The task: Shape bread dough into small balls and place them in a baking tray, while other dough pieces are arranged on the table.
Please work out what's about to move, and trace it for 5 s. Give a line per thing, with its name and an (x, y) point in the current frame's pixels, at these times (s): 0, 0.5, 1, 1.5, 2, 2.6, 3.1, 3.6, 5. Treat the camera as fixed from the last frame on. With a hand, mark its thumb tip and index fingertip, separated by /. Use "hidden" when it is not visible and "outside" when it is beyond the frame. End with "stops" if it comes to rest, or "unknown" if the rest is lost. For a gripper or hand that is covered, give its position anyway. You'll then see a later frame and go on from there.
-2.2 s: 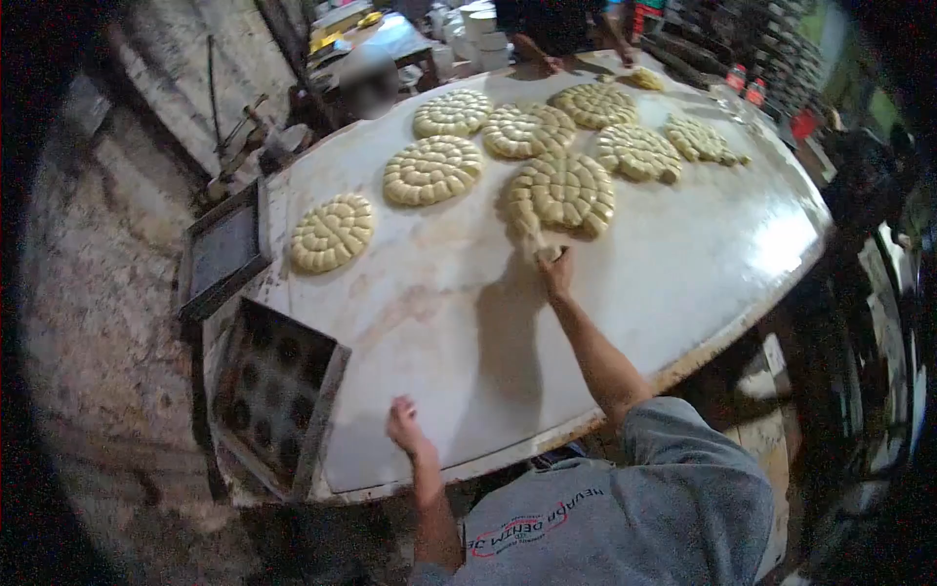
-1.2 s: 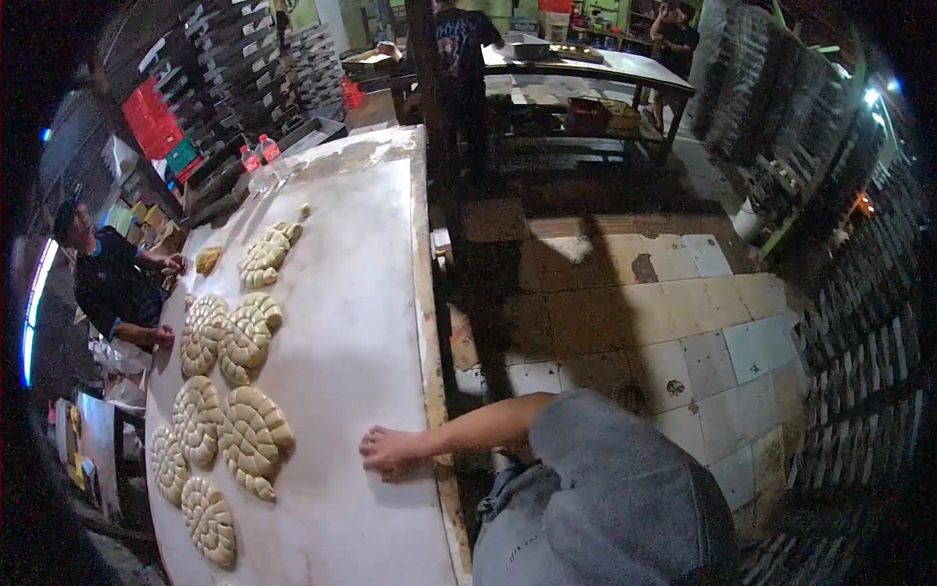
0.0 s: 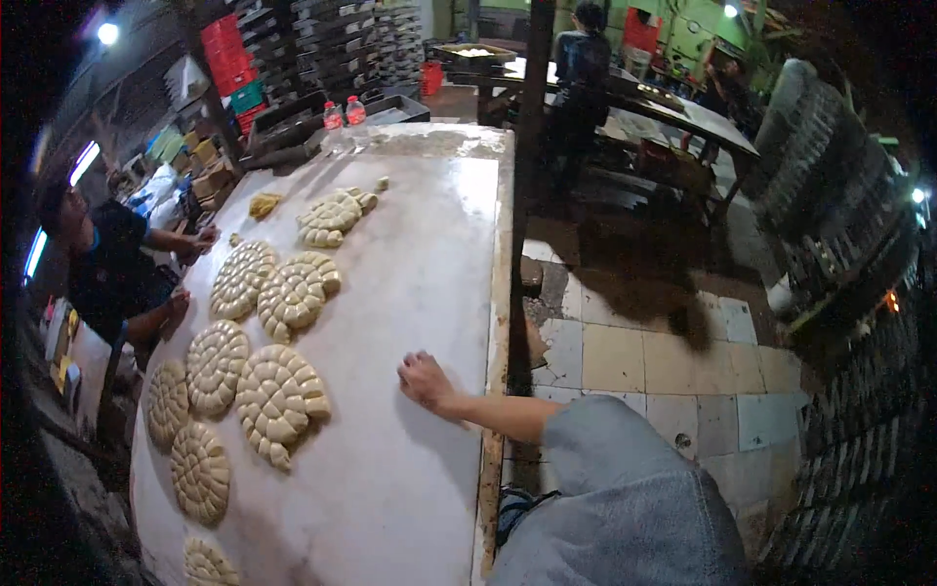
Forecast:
small dough ball: hidden hidden hidden hidden (260, 445) (345, 498) (344, 577) hidden hidden
small dough ball: hidden hidden hidden hidden hidden (352, 499) (386, 561) (425, 425) hidden
left hand: (351, 558)/(346, 561) outside outside outside (272, 432)/(256, 435) (321, 482)/(329, 482) (340, 582)/(332, 577) (376, 579)/(367, 584) outside
right hand: (405, 382)/(406, 380) (397, 396)/(400, 388) outside (351, 542)/(348, 534) (398, 432)/(397, 431) (359, 491)/(357, 479) (406, 577)/(395, 566) (425, 428)/(414, 412) (385, 404)/(383, 396)

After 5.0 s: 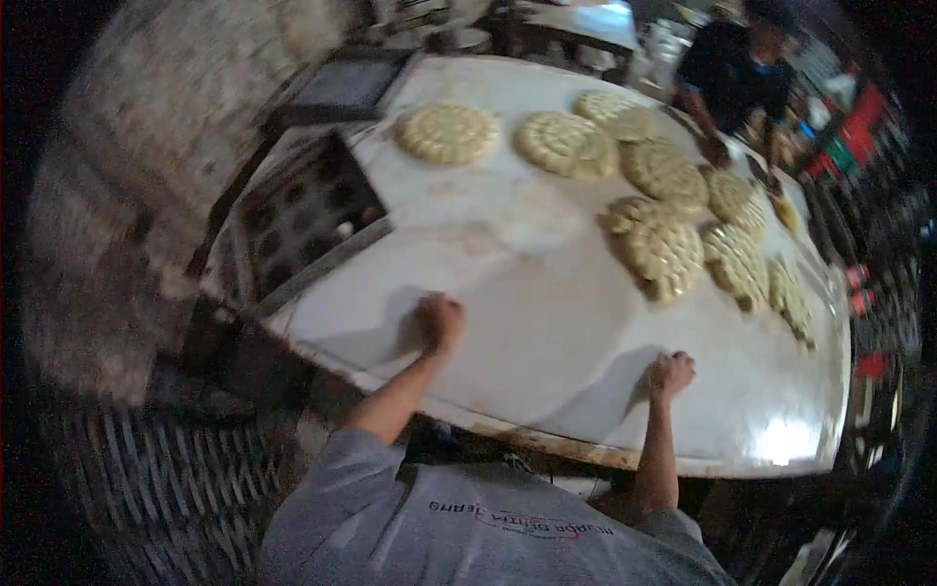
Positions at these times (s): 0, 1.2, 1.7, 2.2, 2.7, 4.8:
small dough ball: hidden hidden hidden (617, 359) (491, 357) (345, 224)
small dough ball: hidden hidden (676, 303) (631, 361) (630, 408) (456, 286)
left hand: (451, 304)/(446, 308) (460, 352)/(463, 346) (474, 297)/(472, 296) (504, 306)/(502, 298) (501, 336)/(500, 334) (354, 235)/(352, 227)
right hand: (662, 359)/(668, 358) (597, 327)/(605, 325) (679, 291)/(683, 302) (639, 355)/(634, 357) (648, 408)/(646, 393) (454, 292)/(467, 274)

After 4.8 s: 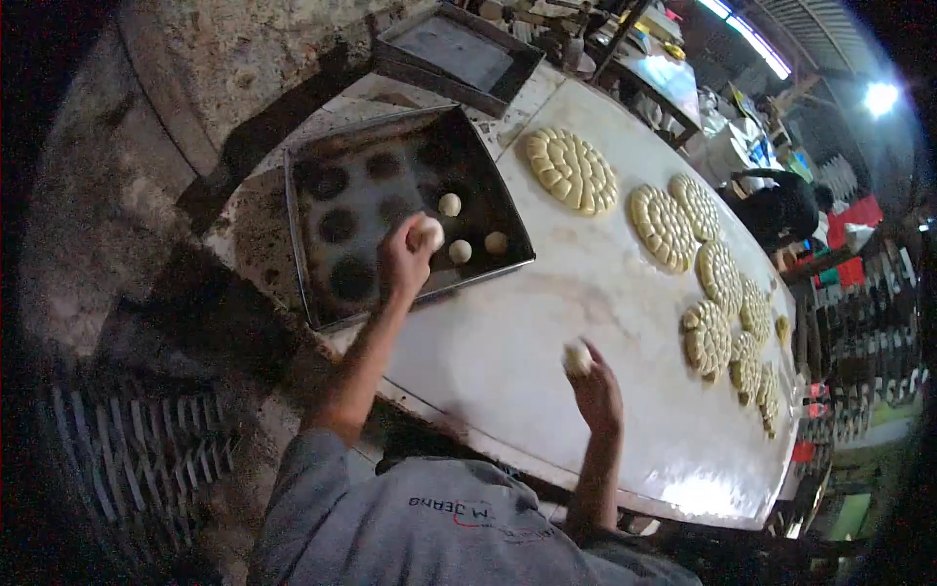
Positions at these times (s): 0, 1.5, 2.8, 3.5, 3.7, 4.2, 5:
small dough ball: hidden hidden (686, 377) (610, 441) (557, 413) hidden hidden
small dough ball: hidden (690, 392) (675, 379) (593, 432) (610, 436) (658, 431) hidden
left hand: (442, 254)/(436, 239) (553, 356)/(548, 351) (673, 390)/(667, 389) (608, 426)/(607, 417) (558, 399)/(556, 388) (547, 332)/(542, 321) (532, 382)/(521, 371)
right hand: (582, 369)/(583, 345) (692, 392)/(690, 395) (685, 398)/(685, 398) (609, 437)/(604, 430) (628, 441)/(627, 436) (661, 430)/(670, 430) (650, 413)/(655, 412)

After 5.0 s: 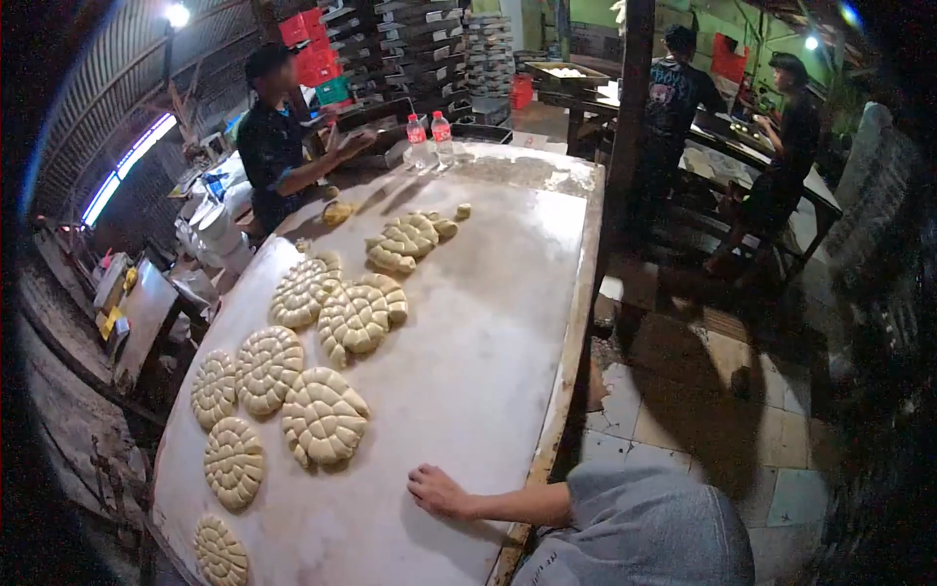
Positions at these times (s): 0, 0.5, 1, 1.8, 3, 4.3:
small dough ball: hidden hidden (386, 557) outside stops
small dough ball: hidden hidden hidden hidden (405, 532) outside
left hand: outside outside outside outside (407, 531)/(400, 528) outside
right hand: (416, 493)/(414, 485) (437, 452)/(440, 452) (384, 541)/(376, 529) (426, 534)/(423, 528) (406, 518)/(405, 510) (474, 461)/(463, 454)

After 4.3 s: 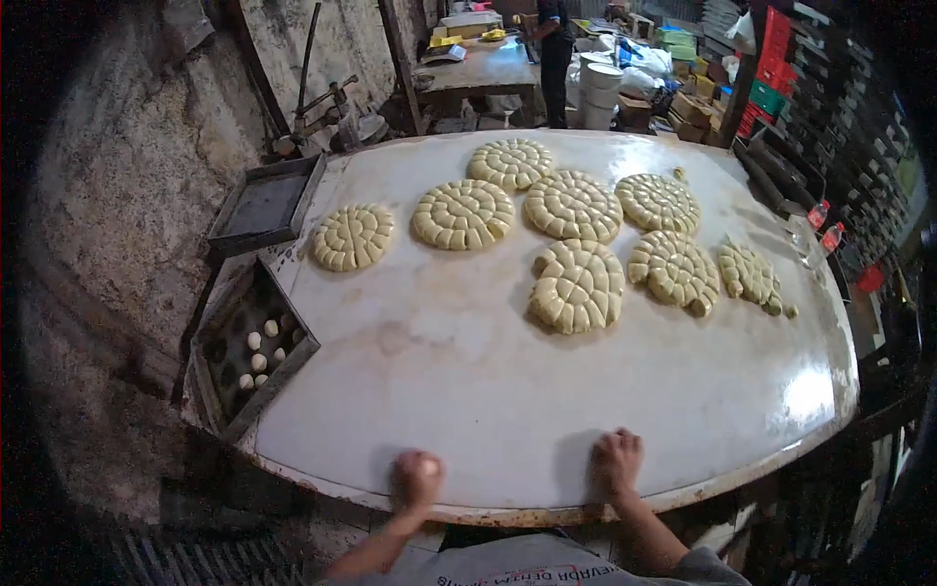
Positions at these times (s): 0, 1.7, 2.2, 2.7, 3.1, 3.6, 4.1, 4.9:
small dough ball: (429, 467) (254, 358) stops
small dough ball: hidden hidden hidden hidden hidden (429, 409) (387, 393) hidden
left hand: (435, 457)/(428, 455) (331, 411)/(335, 412) (466, 312)/(456, 312) (676, 456)/(674, 445) (538, 402)/(547, 396) (437, 403)/(450, 395) (397, 386)/(407, 379) (425, 425)/(420, 425)
right hand: (608, 446)/(613, 434) (317, 340)/(322, 331) (628, 410)/(640, 411) (640, 353)/(648, 357) (630, 363)/(635, 369) (423, 402)/(438, 399) (522, 422)/(529, 415) (549, 426)/(555, 424)

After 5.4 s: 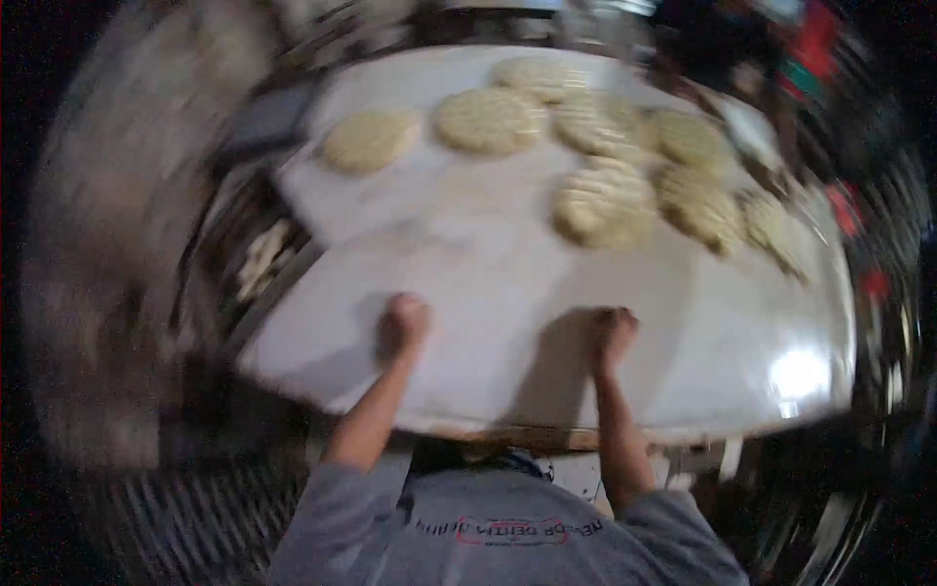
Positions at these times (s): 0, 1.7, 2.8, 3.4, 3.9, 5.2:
pale dough piece: hidden hidden (522, 280) (416, 321) (405, 342) hidden
dough wedge: hidden hidden (531, 287) (551, 338) (510, 304) (549, 302)
left hand: (415, 305)/(414, 306) (413, 380)/(407, 377) (523, 288)/(524, 286) (411, 321)/(420, 316) (401, 346)/(396, 341) (354, 302)/(350, 299)
right hand: (606, 319)/(605, 317) (557, 362)/(563, 356) (573, 329)/(584, 330) (534, 362)/(540, 351) (549, 382)/(558, 364) (667, 326)/(672, 324)

